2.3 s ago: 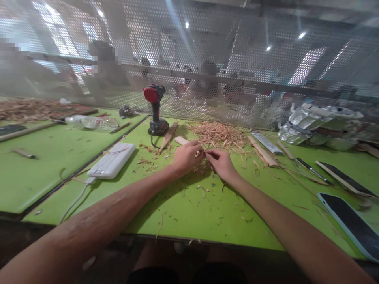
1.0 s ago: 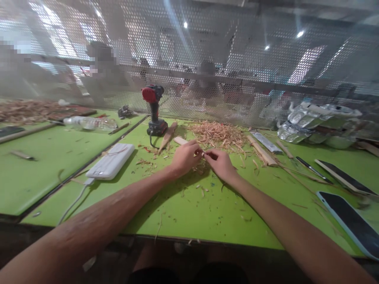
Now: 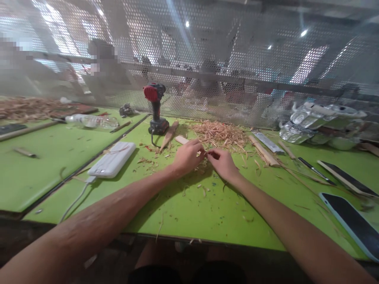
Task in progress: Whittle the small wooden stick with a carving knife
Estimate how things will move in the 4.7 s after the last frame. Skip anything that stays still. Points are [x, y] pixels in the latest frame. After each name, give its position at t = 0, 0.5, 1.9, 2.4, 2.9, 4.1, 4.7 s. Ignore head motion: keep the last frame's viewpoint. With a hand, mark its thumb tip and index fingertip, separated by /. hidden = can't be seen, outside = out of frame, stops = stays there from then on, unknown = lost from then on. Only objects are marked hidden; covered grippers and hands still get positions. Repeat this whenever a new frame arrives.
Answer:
left hand: [201, 151]/[203, 154] [201, 150]/[202, 153] [202, 152]/[203, 154] [201, 151]/[202, 154] [203, 152]/[203, 155] [202, 152]/[203, 154] [206, 154]/[209, 148]
right hand: [206, 154]/[203, 156] [205, 155]/[203, 157] [204, 153]/[203, 156] [203, 153]/[203, 156] [204, 152]/[204, 155] [202, 153]/[205, 155] [209, 149]/[208, 150]

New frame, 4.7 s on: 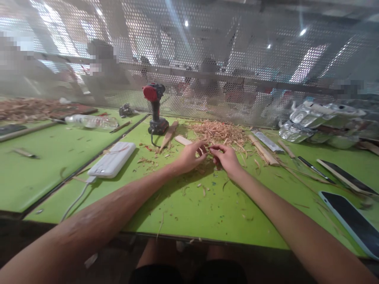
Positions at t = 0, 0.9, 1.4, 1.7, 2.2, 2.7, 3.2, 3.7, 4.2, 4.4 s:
left hand: [206, 154]/[209, 147] [207, 153]/[203, 155] [211, 152]/[206, 153] [210, 151]/[207, 153] [210, 153]/[207, 153] [210, 155]/[208, 154] [211, 157]/[211, 156] [211, 153]/[209, 150] [208, 148]/[204, 147] [207, 148]/[202, 147]

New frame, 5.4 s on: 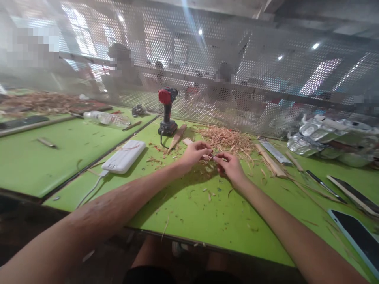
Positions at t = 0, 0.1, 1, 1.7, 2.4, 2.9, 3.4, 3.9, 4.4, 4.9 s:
left hand: [212, 150]/[210, 149] [212, 151]/[211, 149] [213, 157]/[216, 158] [213, 158]/[216, 159] [213, 156]/[215, 158] [212, 154]/[213, 156] [212, 155]/[211, 156] stops

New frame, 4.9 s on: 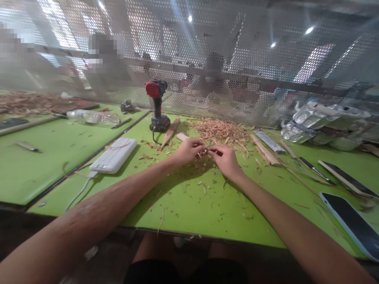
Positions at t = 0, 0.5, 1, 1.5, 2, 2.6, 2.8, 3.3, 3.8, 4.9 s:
right hand: [207, 150]/[206, 153] [209, 149]/[208, 152] [210, 148]/[207, 145] [213, 151]/[206, 148] [208, 148]/[208, 149] [206, 151]/[209, 154] [206, 152]/[210, 156] [207, 151]/[212, 154] [208, 151]/[212, 154] [208, 143]/[209, 151]

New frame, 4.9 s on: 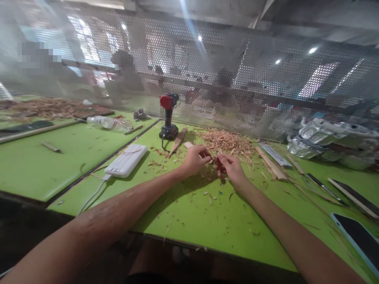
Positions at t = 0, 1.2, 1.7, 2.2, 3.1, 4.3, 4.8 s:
left hand: [209, 157]/[208, 159] [209, 158]/[208, 161] [209, 158]/[207, 161] [209, 159]/[207, 160] [217, 161]/[214, 162] [216, 161]/[215, 162] [213, 162]/[211, 165]
right hand: [215, 155]/[215, 162] [214, 161]/[215, 159] [212, 160]/[213, 160] [215, 157]/[216, 158] [212, 163]/[209, 157] [212, 160]/[216, 160] [223, 157]/[222, 155]

